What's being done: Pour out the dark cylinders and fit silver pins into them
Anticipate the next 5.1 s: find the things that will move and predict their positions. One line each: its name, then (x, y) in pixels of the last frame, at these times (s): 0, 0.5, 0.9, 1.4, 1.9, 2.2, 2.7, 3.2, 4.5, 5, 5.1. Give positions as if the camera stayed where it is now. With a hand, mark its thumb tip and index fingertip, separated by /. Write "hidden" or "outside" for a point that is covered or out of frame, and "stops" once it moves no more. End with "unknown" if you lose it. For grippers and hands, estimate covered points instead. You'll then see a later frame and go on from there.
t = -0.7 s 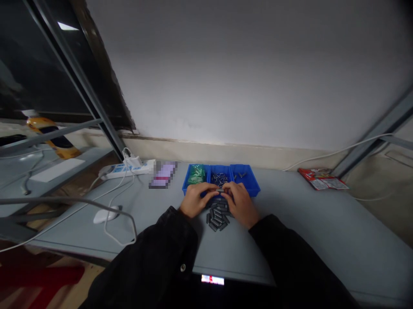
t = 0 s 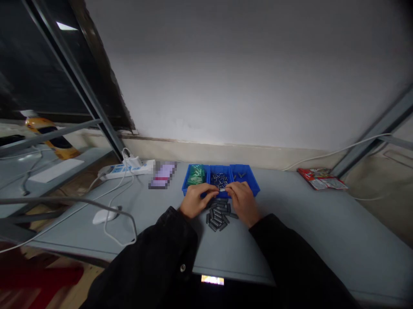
small dark cylinder: (223, 190) (244, 176) hidden hidden hidden hidden hidden hidden hidden hidden hidden
left hand: (218, 193)/(219, 192) (219, 200)/(221, 202) (216, 202)/(217, 201) (218, 202)/(219, 201) (221, 199)/(223, 193) (221, 196)/(221, 191) (219, 193)/(221, 189) (222, 199)/(224, 193) (218, 193)/(220, 189) stops
right hand: (228, 188)/(225, 190) (248, 177)/(246, 174) (243, 178)/(241, 174) (233, 183)/(231, 185) (222, 195)/(220, 195) (225, 192)/(222, 192) (226, 191)/(222, 189) (227, 191)/(224, 196) (223, 194)/(221, 189) (222, 195)/(220, 189) (224, 194)/(221, 192)

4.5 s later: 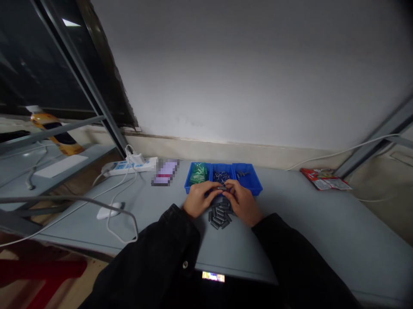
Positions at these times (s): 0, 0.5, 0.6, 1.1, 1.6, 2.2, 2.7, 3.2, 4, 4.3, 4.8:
small dark cylinder: (222, 188) (222, 189) (222, 189) (222, 189) (222, 189) (223, 189) (248, 172) hidden hidden hidden hidden
left hand: (221, 191)/(223, 187) (221, 191)/(223, 187) (221, 192)/(223, 187) (221, 192)/(223, 187) (221, 191)/(223, 187) (221, 192)/(223, 187) (223, 194)/(224, 193) (224, 204)/(227, 201) (223, 206)/(228, 200) (223, 206)/(228, 200) (224, 203)/(228, 201)
right hand: (226, 192)/(224, 187) (225, 193)/(223, 187) (226, 192)/(224, 190) (227, 191)/(224, 190) (226, 192)/(224, 188) (225, 193)/(222, 187) (250, 175)/(248, 173) (247, 177)/(244, 173) (243, 180)/(239, 179) stops

